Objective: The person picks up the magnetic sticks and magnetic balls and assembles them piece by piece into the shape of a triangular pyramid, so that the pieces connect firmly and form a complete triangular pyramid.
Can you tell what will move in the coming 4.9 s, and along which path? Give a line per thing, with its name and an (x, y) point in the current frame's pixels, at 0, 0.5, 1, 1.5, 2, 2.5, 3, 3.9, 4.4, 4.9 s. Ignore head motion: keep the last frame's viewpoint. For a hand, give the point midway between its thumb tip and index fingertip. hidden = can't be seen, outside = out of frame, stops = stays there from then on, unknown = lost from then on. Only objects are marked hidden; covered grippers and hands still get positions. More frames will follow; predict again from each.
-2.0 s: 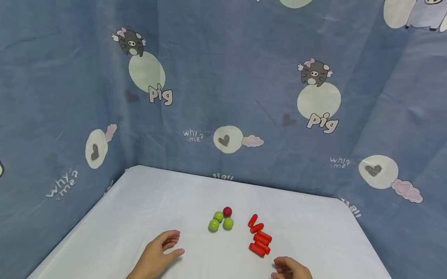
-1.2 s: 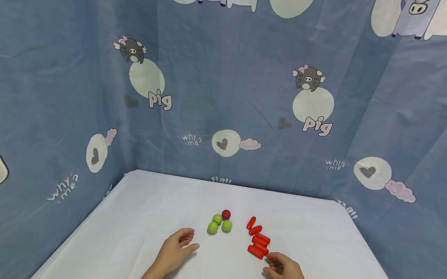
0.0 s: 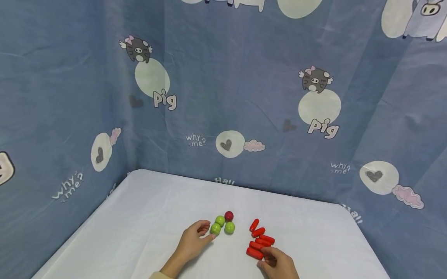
green magnetic ball: (215, 229) (215, 228) (215, 229) (214, 233) (214, 241) (216, 245) (219, 248) (220, 251) (222, 252) (223, 253)
red magnetic stick: (254, 253) (251, 253) (250, 253) (248, 255) (246, 256) (243, 258) (243, 258) (241, 259) stops
left hand: (207, 228) (211, 226) (212, 226) (211, 231) (211, 239) (212, 243) (215, 246) (216, 248) (218, 249) (219, 251)
right hand: (252, 256) (246, 254) (246, 253) (243, 254) (241, 256) (238, 258) (238, 258) (236, 259) stops

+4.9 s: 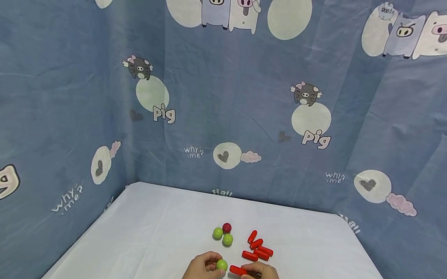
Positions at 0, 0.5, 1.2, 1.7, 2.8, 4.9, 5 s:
green magnetic ball: (221, 265) (222, 266) (222, 266) (223, 266) (222, 267) (231, 268) (232, 269)

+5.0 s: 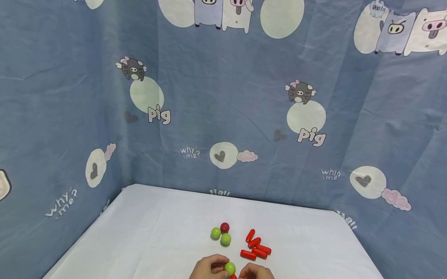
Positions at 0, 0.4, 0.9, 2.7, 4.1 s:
green magnetic ball: (230, 268) (238, 270) (242, 273) (249, 272) (249, 273)
left hand: (223, 265) (228, 267) (231, 269) (237, 252) (238, 252)
right hand: (233, 278) (231, 268) (230, 269) (240, 271) (239, 269)

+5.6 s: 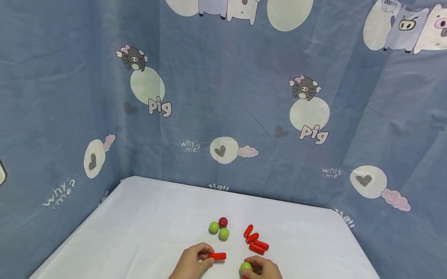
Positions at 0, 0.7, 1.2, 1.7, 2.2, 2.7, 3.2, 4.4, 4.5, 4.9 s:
red magnetic stick: hidden (244, 277) (242, 277) (241, 276) (239, 275) (237, 275) (237, 274) (234, 275) stops
red magnetic stick: (218, 256) (214, 257) (214, 258) (217, 259) (220, 263) (221, 265) (222, 266) stops
left hand: (208, 254) (204, 256) (204, 257) (207, 259) (209, 262) (211, 264) stops
right hand: (236, 264) (235, 263) (235, 263) (233, 261) (231, 259) (230, 259) stops

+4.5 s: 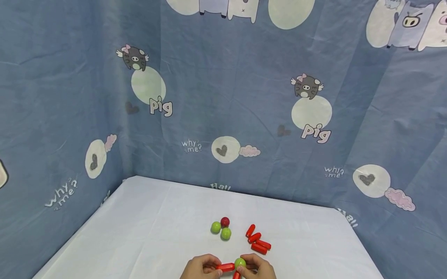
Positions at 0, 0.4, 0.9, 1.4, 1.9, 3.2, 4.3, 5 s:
left hand: (216, 265) (215, 265) (215, 265) (215, 262) (208, 250) (206, 229) (210, 225) (211, 225)

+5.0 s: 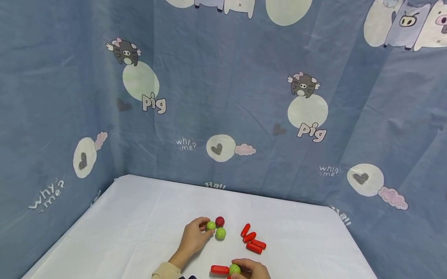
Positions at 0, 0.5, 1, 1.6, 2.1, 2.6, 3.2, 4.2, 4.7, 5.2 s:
green magnetic ball: (211, 226) (210, 225) (209, 227) (206, 234) (204, 240) (200, 250) (199, 258) (204, 265) stops
left hand: (206, 225) (205, 224) (205, 226) (202, 232) (200, 237) (196, 248) (196, 257) (199, 263) stops

